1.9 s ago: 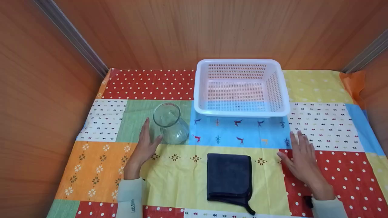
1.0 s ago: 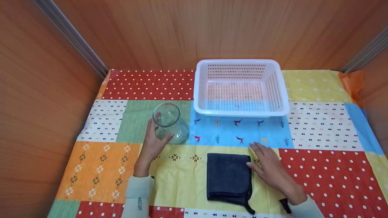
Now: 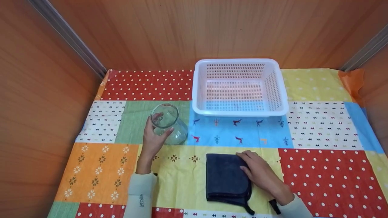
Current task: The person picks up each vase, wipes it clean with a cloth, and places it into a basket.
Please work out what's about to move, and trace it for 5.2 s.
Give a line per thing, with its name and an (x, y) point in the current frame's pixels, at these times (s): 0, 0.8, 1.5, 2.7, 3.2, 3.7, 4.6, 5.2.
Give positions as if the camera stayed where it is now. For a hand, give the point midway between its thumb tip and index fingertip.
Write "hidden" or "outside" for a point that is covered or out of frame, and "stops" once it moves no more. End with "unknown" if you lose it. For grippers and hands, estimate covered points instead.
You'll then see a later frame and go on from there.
clear glass vase: (170, 125) (171, 125) (178, 128) (193, 133) (195, 134) (196, 134) (197, 135) (201, 136)
dark navy cloth: (229, 177) (228, 176) (226, 166) (211, 150) (208, 148) (212, 141) (211, 141) (216, 141)
left hand: (165, 121) (166, 121) (174, 126) (189, 131) (192, 133) (193, 133) (193, 135) (197, 137)
right hand: (235, 161) (236, 162) (237, 154) (223, 136) (217, 130) (219, 127) (209, 138) (214, 138)

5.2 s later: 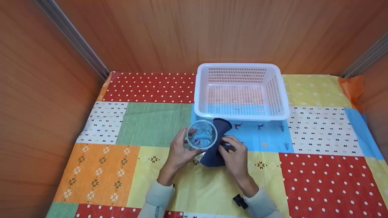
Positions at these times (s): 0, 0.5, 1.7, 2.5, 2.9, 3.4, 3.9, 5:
clear glass vase: (202, 139) (209, 141) (220, 145) stops
dark navy cloth: (217, 144) (225, 146) (235, 149) (235, 149) (235, 149) (235, 149) (235, 149) (236, 156)
left hand: (198, 139) (205, 141) (216, 145) (215, 143) (214, 145) stops
right hand: (215, 141) (222, 143) (234, 146) (234, 147) (234, 147) (234, 148) (233, 147) (234, 155)

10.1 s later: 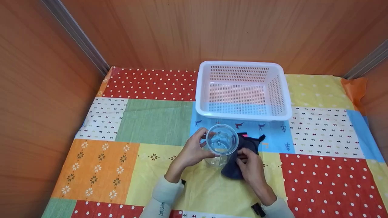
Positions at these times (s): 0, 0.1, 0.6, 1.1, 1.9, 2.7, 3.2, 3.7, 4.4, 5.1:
right hand: (234, 157) (233, 157) (233, 155) (232, 151) (234, 154) (234, 157) (234, 158) (233, 155) (233, 149) (231, 150)

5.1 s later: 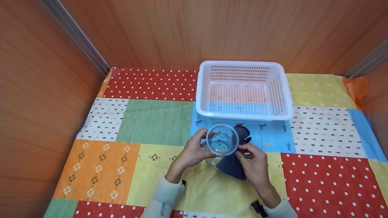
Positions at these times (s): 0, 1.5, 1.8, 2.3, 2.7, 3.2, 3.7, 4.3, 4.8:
right hand: (232, 150) (236, 159) (236, 159) (234, 157) (234, 155) (233, 154) stops

